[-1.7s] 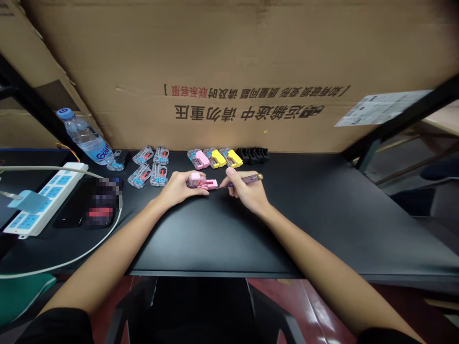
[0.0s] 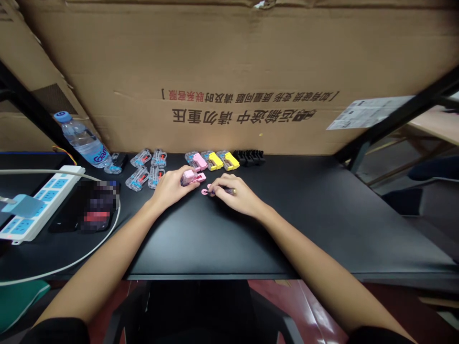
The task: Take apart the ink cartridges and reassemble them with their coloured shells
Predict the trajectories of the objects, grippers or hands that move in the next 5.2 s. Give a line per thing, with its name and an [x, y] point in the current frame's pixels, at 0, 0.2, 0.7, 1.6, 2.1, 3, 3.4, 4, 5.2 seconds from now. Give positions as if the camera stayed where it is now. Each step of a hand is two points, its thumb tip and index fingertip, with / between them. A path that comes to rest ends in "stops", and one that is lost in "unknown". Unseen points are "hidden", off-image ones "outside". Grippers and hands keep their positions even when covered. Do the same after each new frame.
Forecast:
purple screwdriver with gold end: [225, 191] [237, 184] [220, 195] [221, 198] [224, 197] [226, 192] [223, 192] [225, 191] [285, 162]
clear ink cartridge with pink cap: [188, 178] [189, 173] [193, 176] [199, 181] [199, 179] [195, 176] [193, 176] [194, 176] [194, 169]
pink cartridge shell: [199, 178] [202, 180] [204, 191] [207, 201] [209, 203] [206, 197] [202, 193] [203, 191] [273, 163]
small pink ring: [204, 192] [216, 187] stops
left hand: [200, 183]/[195, 174] [201, 176]/[191, 172] [204, 176]/[195, 176] [209, 187]/[196, 186] [210, 185]/[197, 185] [207, 179]/[194, 183] [204, 177]/[193, 181] [205, 177]/[193, 182] [196, 175]/[189, 155]
right hand: [213, 187]/[210, 194] [221, 177]/[218, 187] [203, 194]/[200, 192] [206, 193]/[216, 208] [207, 193]/[224, 207] [209, 186]/[211, 197] [205, 192]/[203, 194] [208, 188]/[206, 191] [270, 160]/[276, 163]

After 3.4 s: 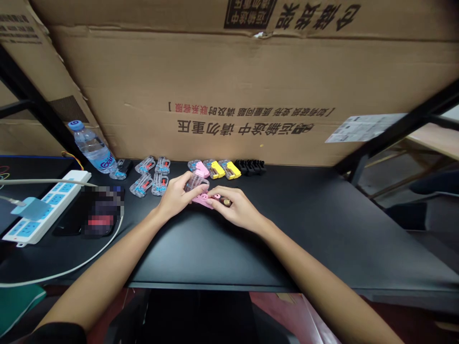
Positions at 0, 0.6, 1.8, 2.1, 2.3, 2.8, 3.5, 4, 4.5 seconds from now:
purple screwdriver with gold end: [224, 201] [226, 200] [284, 172] [274, 175] [268, 168] [254, 175] [249, 178] [244, 180] [234, 189]
clear ink cartridge with pink cap: [196, 183] [196, 184] [197, 177] [197, 178] [190, 176] [187, 182] [181, 178] [178, 166] [178, 166]
pink cartridge shell: [204, 201] [205, 199] [274, 173] [266, 179] [269, 174] hidden hidden [271, 180] [271, 180]
clear ink cartridge with pink cap: [196, 167] [196, 167] [196, 167] [196, 167] [196, 167] [196, 167] [196, 167] [198, 166] [199, 190]
pink cartridge shell: [203, 169] [203, 169] [203, 169] [203, 169] [203, 169] [203, 169] [203, 169] [204, 169] [206, 191]
left hand: [206, 185]/[195, 189] [207, 186]/[195, 189] [198, 183]/[192, 163] [197, 185]/[193, 162] [192, 184]/[193, 165] [187, 182]/[179, 187] [188, 185]/[188, 182] [201, 191]/[203, 175] [202, 201]/[202, 186]
right hand: [207, 200]/[205, 201] [210, 196]/[208, 199] [270, 169]/[276, 173] [262, 175]/[268, 177] [261, 169]/[261, 166] [246, 173]/[242, 173] [239, 174]/[237, 176] [233, 178]/[230, 180] [223, 189]/[220, 187]

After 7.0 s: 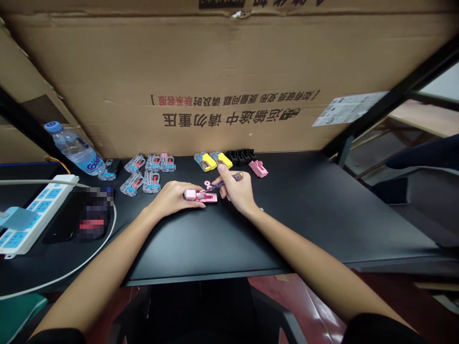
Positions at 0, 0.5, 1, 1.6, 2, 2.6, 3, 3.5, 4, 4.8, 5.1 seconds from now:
purple screwdriver with gold end: [228, 181] [229, 181] [230, 182] [234, 179] [236, 176] [238, 171] [211, 171] [225, 177] [233, 186] [213, 188] [216, 184]
clear ink cartridge with pink cap: [192, 195] [191, 186] [191, 189] [193, 186] [190, 181] [176, 172] [174, 172] [172, 171] [170, 169] [185, 173] [185, 172]
pink cartridge shell: [209, 198] [208, 191] [209, 194] [206, 182] [199, 176] [191, 167] [179, 172] [177, 172] [186, 180] [192, 193] [190, 196]
left hand: [204, 207]/[205, 192] [206, 197]/[203, 187] [204, 200]/[204, 189] [204, 192]/[204, 179] [198, 184]/[197, 172] [188, 172]/[187, 166] [186, 170]/[176, 176] [185, 170]/[176, 175] [182, 164]/[177, 171] [193, 174]/[189, 179] [194, 175]/[189, 180]
right hand: [217, 164]/[214, 185] [216, 167]/[214, 186] [211, 172]/[211, 191] [217, 164]/[214, 182] [216, 162]/[216, 179] [224, 160]/[218, 169] [203, 169]/[197, 171] [213, 177]/[210, 180] [226, 157]/[227, 176] [197, 191]/[197, 190] [198, 186]/[199, 187]

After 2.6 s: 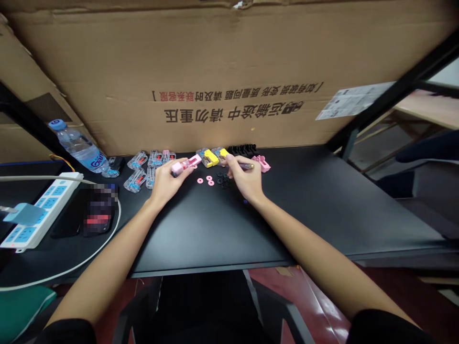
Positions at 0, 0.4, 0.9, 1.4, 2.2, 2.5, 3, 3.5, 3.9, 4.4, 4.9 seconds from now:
purple screwdriver with gold end: [241, 165] [214, 167] [228, 172] [236, 180] [216, 183] [219, 179] [217, 187] [263, 159] [241, 160] [235, 162] [229, 164]
clear ink cartridge with pink cap: [179, 168] [176, 168] [174, 166] [172, 165] [187, 168] [188, 167] [185, 169] [190, 184] [184, 184] [183, 181] [181, 179]
pink cartridge shell: [194, 161] [180, 166] [177, 167] [188, 174] [195, 185] [191, 188] [197, 192] [249, 166] stops
left hand: [191, 168]/[189, 161] [188, 166]/[179, 172] [187, 166]/[178, 171] [184, 159]/[179, 167] [196, 169]/[192, 174] [197, 170]/[192, 176] [196, 169]/[188, 172] [194, 180]/[195, 171] [189, 176]/[189, 178] stops
right hand: [226, 154]/[221, 164] [205, 165]/[199, 167] [216, 172]/[212, 175] [228, 151]/[230, 171] [199, 186]/[199, 185] [200, 181]/[202, 182] [205, 187]/[221, 195] [253, 162]/[262, 168] [237, 160]/[234, 158] [220, 166]/[225, 157] [223, 161]/[227, 153]

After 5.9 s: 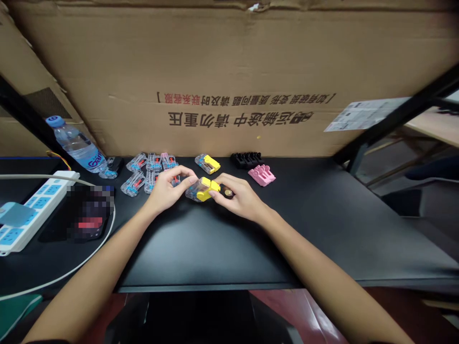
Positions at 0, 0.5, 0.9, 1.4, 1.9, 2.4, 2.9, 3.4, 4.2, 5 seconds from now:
purple screwdriver with gold end: [226, 192] [230, 190] [230, 190] [256, 178] [233, 194] [240, 186] [219, 201] [217, 209] [236, 190] [214, 199]
clear ink cartridge with yellow cap: [197, 188] [186, 177] [182, 175] [196, 202] [198, 202] [201, 203] [199, 202] [201, 204] [193, 190] [188, 184]
yellow cartridge shell: [209, 191] [205, 184] [207, 182] [215, 209] [217, 212] [220, 212] [218, 209] [218, 216] [205, 186] [205, 183]
left hand: [201, 180]/[198, 180] [199, 178]/[198, 173] [186, 169]/[187, 167] [209, 218]/[197, 204] [211, 222]/[199, 205] [215, 220]/[202, 205] [214, 217]/[202, 203] [214, 223]/[204, 206] [203, 196]/[195, 188] [200, 189]/[191, 182]
right hand: [209, 193]/[210, 191] [211, 189]/[210, 187] [212, 188]/[213, 186] [237, 169]/[227, 171] [231, 174]/[224, 194] [227, 166]/[230, 198] [236, 173]/[250, 193] [230, 202]/[250, 206] [220, 181]/[227, 193] [205, 193]/[205, 192]

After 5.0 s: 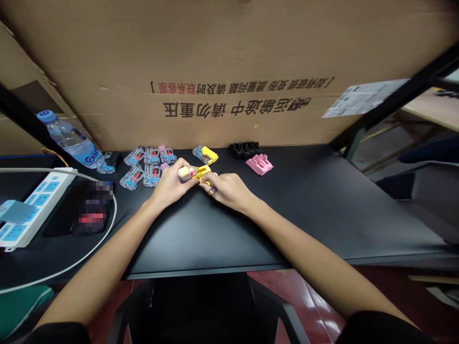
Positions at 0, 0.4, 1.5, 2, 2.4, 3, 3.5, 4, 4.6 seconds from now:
purple screwdriver with gold end: [213, 189] [219, 183] [216, 182] [216, 187] [217, 190] [213, 189] [215, 185] [246, 161] [222, 164]
clear ink cartridge with yellow cap: [186, 174] [183, 166] [187, 168] [193, 173] [192, 174] [188, 169] [189, 168] [179, 167] [192, 169]
yellow cartridge shell: [203, 172] [201, 172] [195, 185] [200, 194] [203, 194] [199, 185] [199, 185] [239, 162] hidden
left hand: [199, 180]/[190, 173] [198, 173]/[185, 166] [198, 168]/[189, 168] [202, 176]/[194, 174] [201, 180]/[192, 172] [196, 170]/[187, 170] [196, 169]/[187, 171] [181, 161]/[179, 151] [198, 175]/[200, 167]
right hand: [204, 184]/[204, 183] [208, 181]/[208, 179] [198, 187]/[200, 185] [201, 186]/[207, 193] [203, 186]/[210, 195] [198, 189]/[198, 186] [199, 186]/[199, 187] [240, 165]/[241, 161] [218, 166]/[215, 158]

